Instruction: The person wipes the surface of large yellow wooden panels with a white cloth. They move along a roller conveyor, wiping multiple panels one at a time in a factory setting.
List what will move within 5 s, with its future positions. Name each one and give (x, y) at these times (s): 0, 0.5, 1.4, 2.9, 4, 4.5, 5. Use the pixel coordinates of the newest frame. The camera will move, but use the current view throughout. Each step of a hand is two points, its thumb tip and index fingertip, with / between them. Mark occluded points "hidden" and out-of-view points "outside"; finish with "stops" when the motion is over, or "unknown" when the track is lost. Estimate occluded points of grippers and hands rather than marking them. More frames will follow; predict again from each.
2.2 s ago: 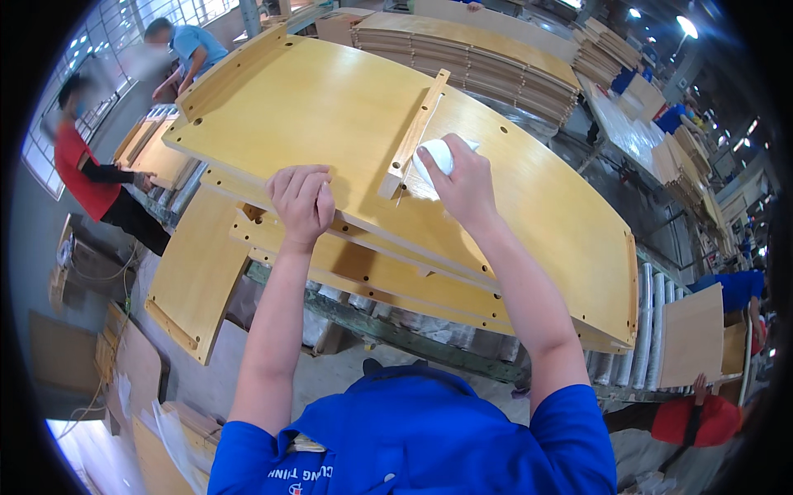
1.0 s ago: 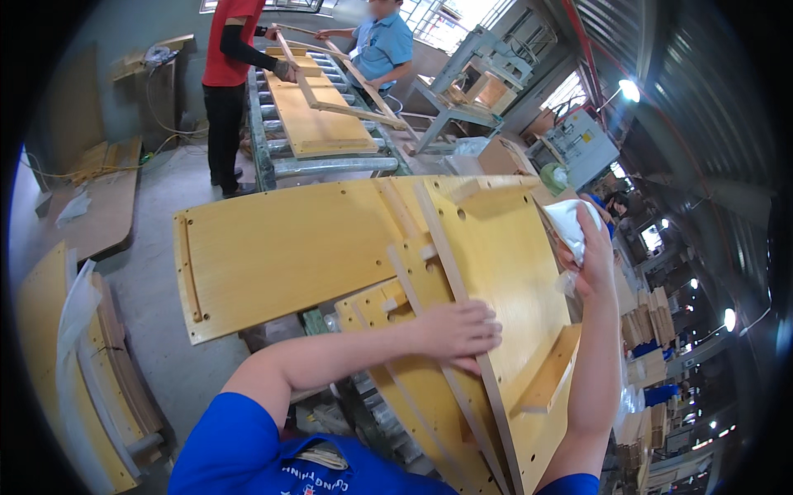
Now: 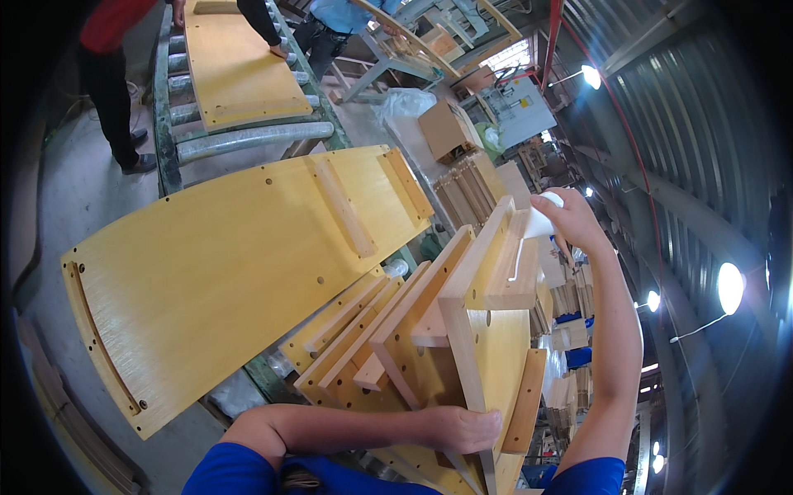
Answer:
white cone-shaped glue bag: (541, 217) (542, 194) (529, 197) (519, 266) (519, 318) (528, 374) (523, 431)
left hand: (484, 432)/(495, 427) (483, 440)/(495, 431) (480, 444)/(493, 431) (479, 438)/(494, 426) (476, 433)/(492, 425) (430, 454)/(445, 450) (420, 439)/(427, 437)
right hand: (533, 200)/(538, 206) (535, 184)/(547, 189) (526, 183)/(537, 183) (518, 244)/(521, 250) (511, 312)/(514, 294) (522, 371)/(525, 360) (515, 428)/(521, 429)

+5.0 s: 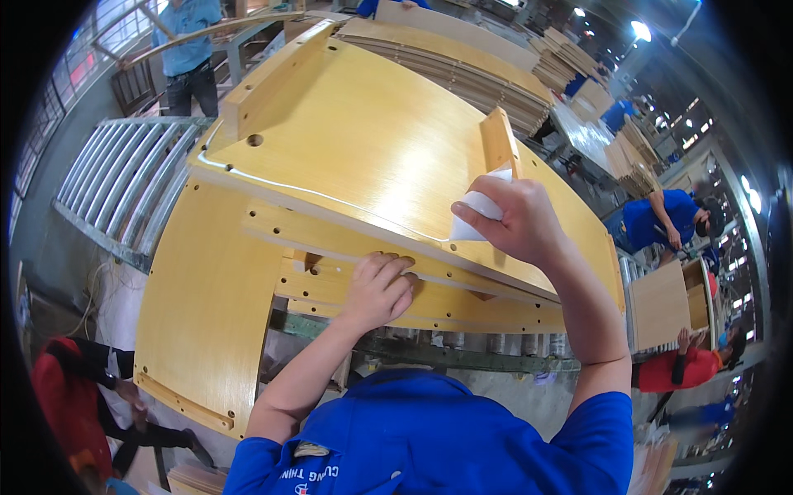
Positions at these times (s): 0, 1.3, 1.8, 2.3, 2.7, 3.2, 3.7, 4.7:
white cone-shaped glue bag: (480, 209) (575, 280) (571, 286) (594, 298) (609, 309) (605, 310) (617, 319) (622, 326)
left hand: (408, 287)/(409, 281) (391, 278)/(394, 271) (434, 291)/(438, 286) (468, 288)/(464, 277) (461, 278)/(455, 263) (448, 270)/(439, 253) stops
right hand: (461, 211)/(477, 207) (567, 275)/(574, 278) (566, 280)/(571, 282) (593, 293)/(593, 296) (609, 303)/(608, 310) (605, 304)/(604, 309) (618, 312)/(616, 318) (625, 319)/(623, 324)

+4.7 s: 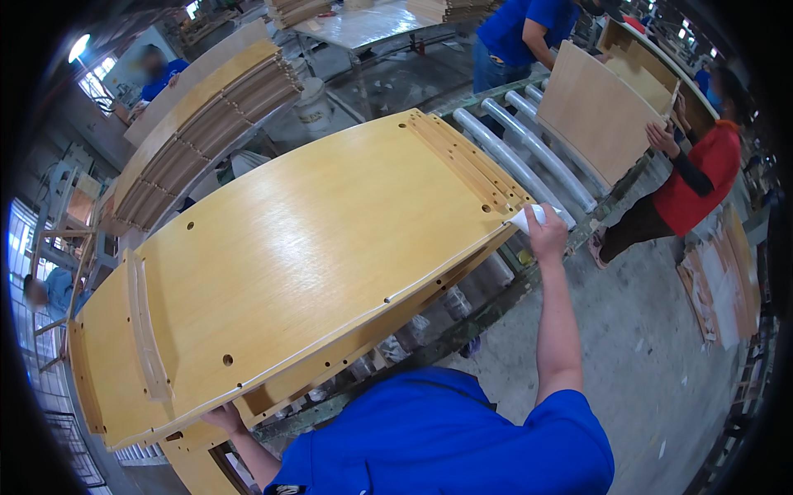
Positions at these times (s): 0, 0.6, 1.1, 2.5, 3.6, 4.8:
white cone-shaped glue bag: (532, 218) (512, 308) (456, 402) (635, 460) (715, 392) (735, 372)
left hand: (217, 385)/(206, 383) (218, 369)/(206, 364) (258, 389)/(258, 388) (602, 385)/(595, 381) (683, 345)/(677, 344) (700, 336)/(696, 335)
right hand: (526, 206)/(534, 210) (529, 294)/(504, 294) (473, 393)/(455, 387) (637, 457)/(641, 449) (716, 391)/(719, 383) (736, 372)/(737, 365)

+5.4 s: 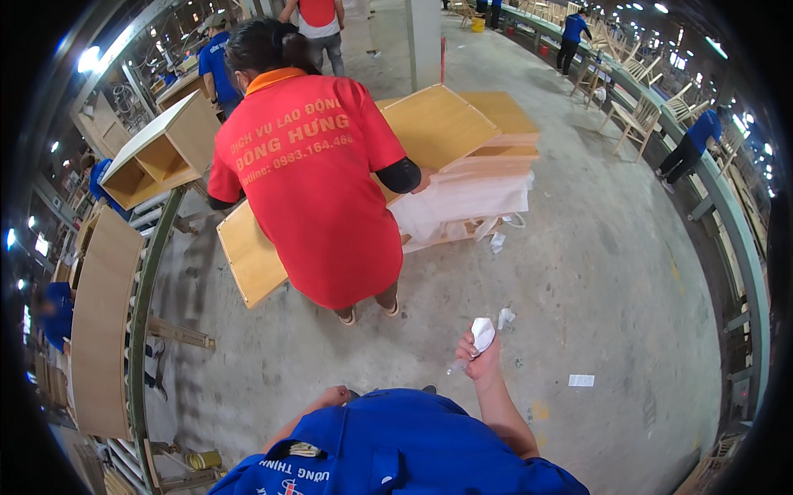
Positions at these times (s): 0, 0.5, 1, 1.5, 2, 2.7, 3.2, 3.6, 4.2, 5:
white cone-shaped glue bag: (482, 334) (494, 340) (465, 318) (405, 214) (340, 153) (305, 125) (302, 125) (301, 126) (300, 137) (298, 146)
left hand: (354, 392)/(351, 392) (359, 389)/(355, 389) (347, 389)/(345, 390) (311, 326)/(312, 330) (282, 315)/(283, 323) (282, 266)/(285, 272) (278, 278)/(283, 284) (279, 268)/(284, 272) (283, 278)/(288, 283) (287, 280)/(293, 284)
right hand: (487, 324)/(475, 325) (499, 331)/(490, 336) (470, 307)/(456, 306) (407, 209)/(399, 204) (340, 145)/(333, 148) (301, 120)/(305, 122) (297, 122)/(303, 123) (296, 122)/(303, 123) (294, 134)/(301, 135) (292, 144)/(299, 145)

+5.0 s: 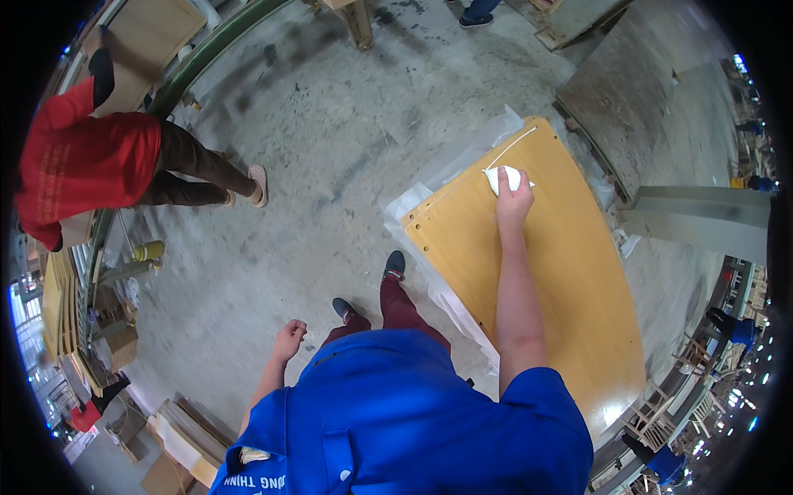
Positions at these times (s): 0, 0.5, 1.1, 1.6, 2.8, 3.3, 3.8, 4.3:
white cone-shaped glue bag: (503, 179) (476, 203) (443, 227) (441, 227) (478, 267) (508, 307) (517, 327) (519, 338)
left hand: (303, 325)/(307, 326) (306, 324)/(308, 327) (312, 325)/(314, 326) (312, 326)/(313, 328) (321, 370)/(323, 371) (327, 375)/(326, 375) (333, 372)/(330, 371) (341, 366)/(338, 364)
right hand: (501, 168)/(507, 173) (472, 194)/(478, 197) (436, 221)/(446, 225) (433, 222)/(442, 221) (471, 262)/(478, 257) (503, 302)/(509, 298) (515, 321)/(519, 319) (516, 333)/(520, 331)

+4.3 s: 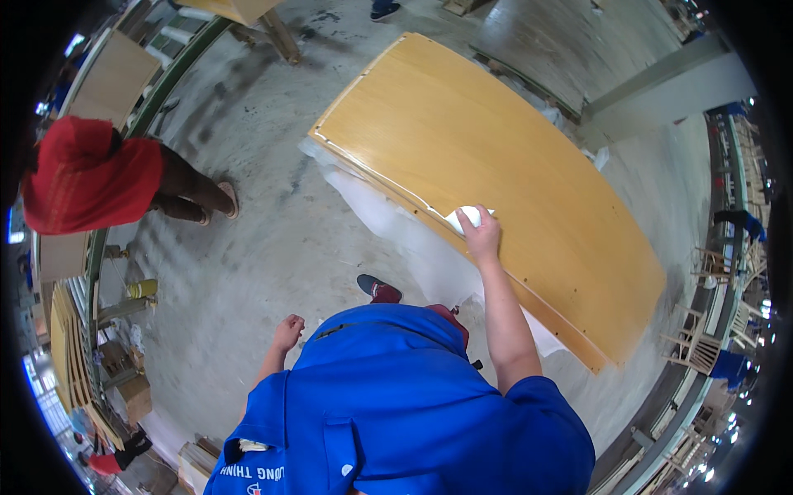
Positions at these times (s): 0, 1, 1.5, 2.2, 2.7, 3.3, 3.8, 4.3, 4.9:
white cone-shaped glue bag: (466, 219) (536, 286) (553, 304) (584, 339) (587, 344) (609, 366) (610, 369) (616, 379) (593, 406)
left hand: (304, 317)/(305, 320) (353, 308)/(350, 309) (366, 307)/(361, 306) (411, 307)/(402, 305) (422, 312)/(413, 308) (436, 309)/(427, 306) (442, 308)/(433, 305) (441, 308)/(432, 303) (409, 324)/(403, 322)
right hand: (458, 211)/(466, 214) (532, 279)/(535, 280) (551, 296)/(553, 297) (587, 332)/(587, 333) (590, 337)/(591, 337) (615, 361)/(614, 362) (616, 365)/(614, 367) (623, 382)/(619, 379) (594, 411)/(602, 399)

